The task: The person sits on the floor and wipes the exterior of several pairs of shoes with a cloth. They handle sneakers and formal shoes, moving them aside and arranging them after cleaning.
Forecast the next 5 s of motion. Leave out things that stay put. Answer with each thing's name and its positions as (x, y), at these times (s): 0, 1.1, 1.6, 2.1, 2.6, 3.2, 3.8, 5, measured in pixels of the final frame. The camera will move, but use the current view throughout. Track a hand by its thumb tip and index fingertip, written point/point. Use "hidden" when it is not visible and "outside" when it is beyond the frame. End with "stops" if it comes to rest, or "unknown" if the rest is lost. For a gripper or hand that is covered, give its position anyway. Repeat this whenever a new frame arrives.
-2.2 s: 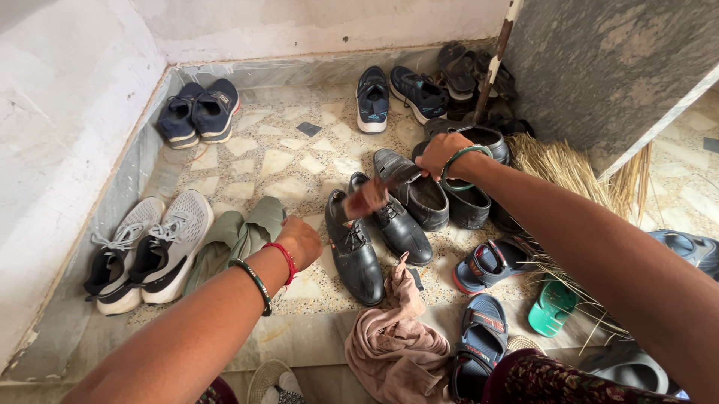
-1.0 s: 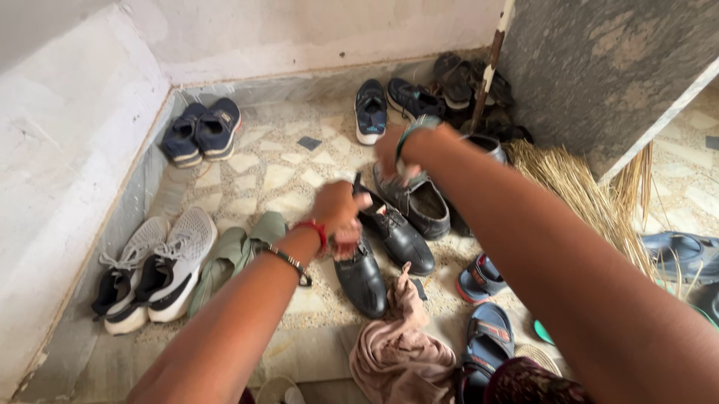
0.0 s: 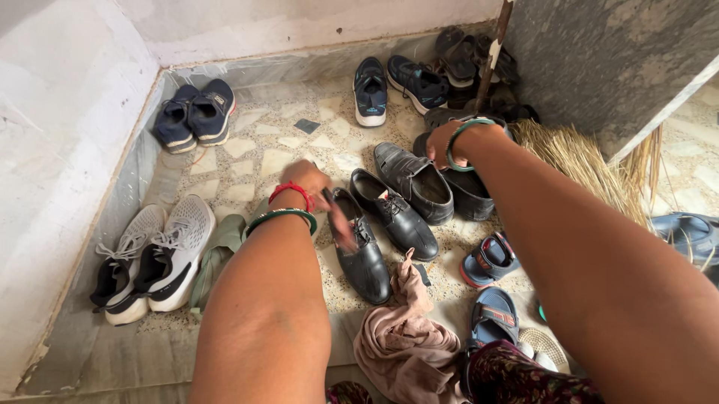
small brush with black handle and reddish bristles: (336, 215) (331, 163) (360, 174) (385, 197) (393, 161) (426, 197) (389, 170) (413, 196)
left hand: (329, 185)/(328, 190) (324, 161)/(322, 169) (337, 154)/(337, 155) (378, 177)/(367, 185) (374, 147)/(365, 138) (257, 193)/(256, 189) (251, 192)/(252, 186) (301, 223)/(295, 215)
right hand: (444, 165)/(433, 156) (440, 168)/(425, 161) (434, 167)/(420, 164) (426, 176)/(414, 166) (385, 147)/(391, 158) (421, 184)/(425, 171) (392, 151)/(399, 160) (409, 160)/(415, 165)

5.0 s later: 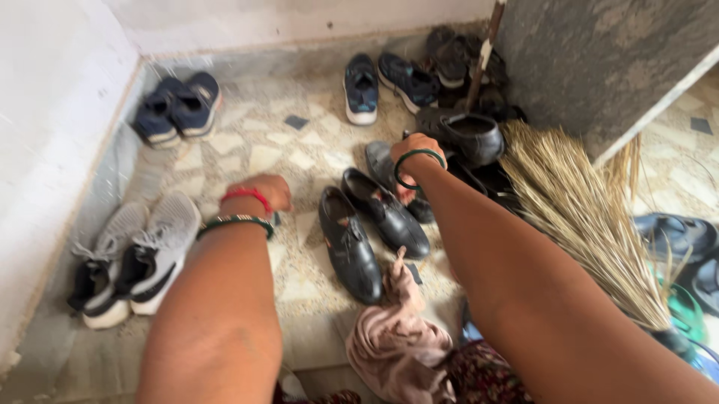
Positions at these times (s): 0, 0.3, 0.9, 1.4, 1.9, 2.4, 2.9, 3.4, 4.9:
small brush with black handle and reddish bristles: (406, 187) (406, 194) (356, 178) (354, 191) (345, 209) (344, 236) (327, 222) (342, 236) hidden
left hand: (292, 213)/(286, 205) (282, 211)/(273, 200) (290, 208)/(276, 200) (284, 209)/(275, 201) (277, 213)/(267, 204) (270, 214)/(259, 203) (270, 213)/(259, 204) (270, 211)/(265, 202) (310, 196)/(315, 184)
right hand: (402, 151)/(408, 156) (401, 159)/(408, 172) (367, 147)/(366, 158) (348, 176)/(352, 185) (330, 189)/(333, 204) (329, 224)/(331, 233) (317, 215)/(317, 219) (329, 226)/(335, 231) (419, 155)/(424, 160)

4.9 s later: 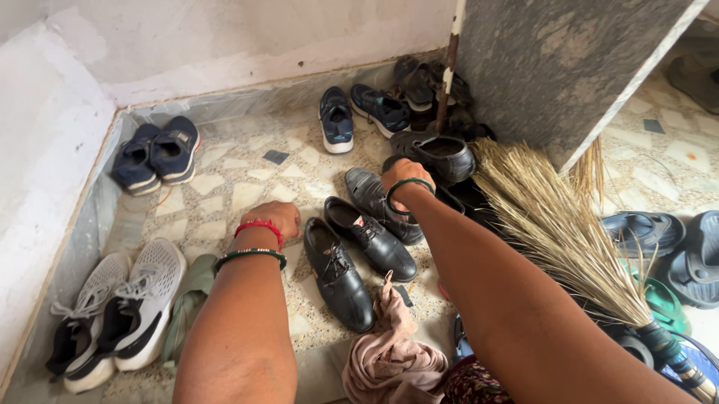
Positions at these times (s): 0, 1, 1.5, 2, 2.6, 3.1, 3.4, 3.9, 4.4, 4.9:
small brush with black handle and reddish bristles: hidden (399, 220) (370, 201) (376, 218) (370, 211) (368, 187) (366, 201) (386, 203) (370, 214) (369, 182)
left hand: (294, 236)/(297, 223) (308, 228)/(307, 216) stops
right hand: (396, 185)/(401, 189) (384, 187)/(389, 192) (363, 180)/(373, 185) (365, 196)/(375, 200) (368, 182)/(375, 186) (370, 167)/(367, 170) (371, 173)/(377, 178) (397, 206)/(399, 195) (372, 187)/(369, 192) (377, 156)/(369, 163)

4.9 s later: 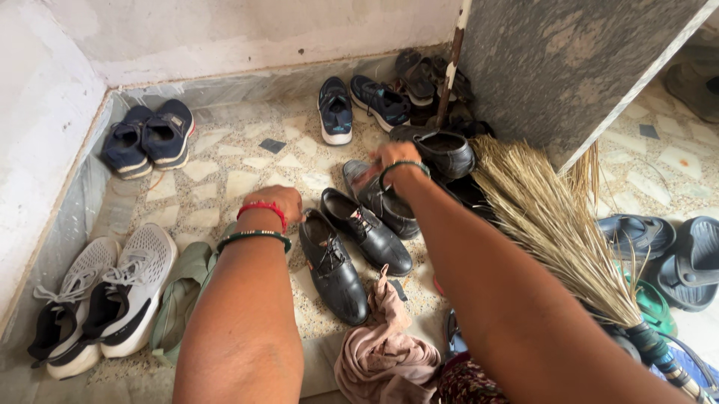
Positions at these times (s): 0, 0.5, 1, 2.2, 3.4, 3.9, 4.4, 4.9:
small brush with black handle and reddish bristles: (368, 174) (381, 192) (341, 241) (333, 237) (296, 238) (315, 258) (289, 221) (335, 232)
left hand: (302, 221)/(293, 211) (297, 204)/(293, 189) (297, 244)/(298, 227) (346, 256)/(330, 253) (305, 234)/(305, 238) (325, 253)/(322, 259) (295, 230)/(284, 228) (344, 231)/(332, 232)
right hand: (378, 147)/(369, 155) (370, 181)/(376, 197) (351, 252)/(337, 235) (329, 212)/(331, 210) (403, 135)/(401, 142) (395, 143)/(394, 149) stops

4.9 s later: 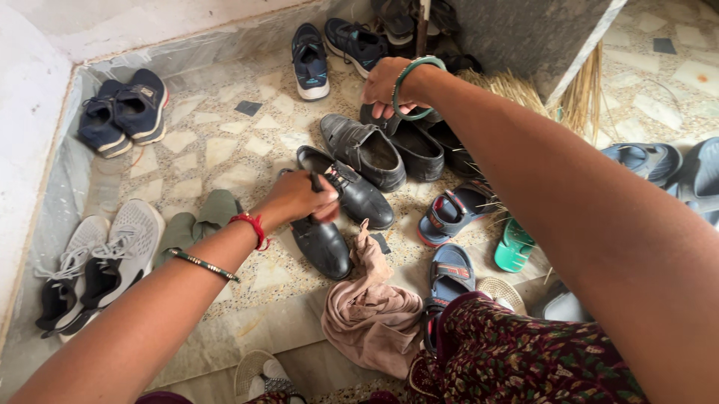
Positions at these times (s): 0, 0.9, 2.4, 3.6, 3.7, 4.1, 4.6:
small brush with black handle and reddish bristles: (321, 196) (278, 219) (332, 145) (375, 164) (359, 166) (368, 168) (352, 162)
left hand: (330, 195)/(320, 198) (303, 209)/(277, 224) (326, 132)/(321, 134) (229, 195)/(225, 187) (226, 190)/(225, 184) (227, 180)/(229, 179) (230, 176)/(232, 175)
right hand: (365, 95)/(365, 102) (365, 91)/(365, 97) (332, 159)/(331, 146) (367, 132)/(380, 136) (352, 140)/(360, 145) (355, 140)/(362, 148) (344, 135)/(351, 142)

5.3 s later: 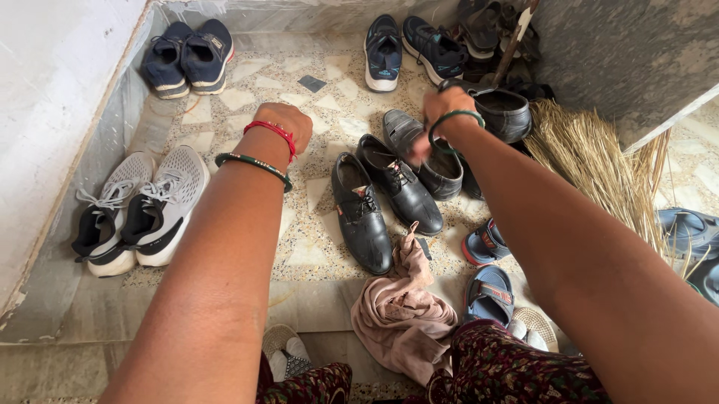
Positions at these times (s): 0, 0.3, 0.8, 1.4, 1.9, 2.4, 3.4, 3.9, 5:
small brush with black handle and reddish bristles: (425, 139) (400, 138) (371, 187) (372, 179) (345, 176) (398, 166) (405, 158) stops
right hand: (426, 131)/(431, 116) (411, 103)/(410, 116) (362, 169)/(367, 172) (352, 143)/(362, 163) (333, 147)/(348, 163) (359, 130)/(384, 130) (399, 112)/(406, 133) (403, 116)/(410, 137) (401, 110)/(410, 133)

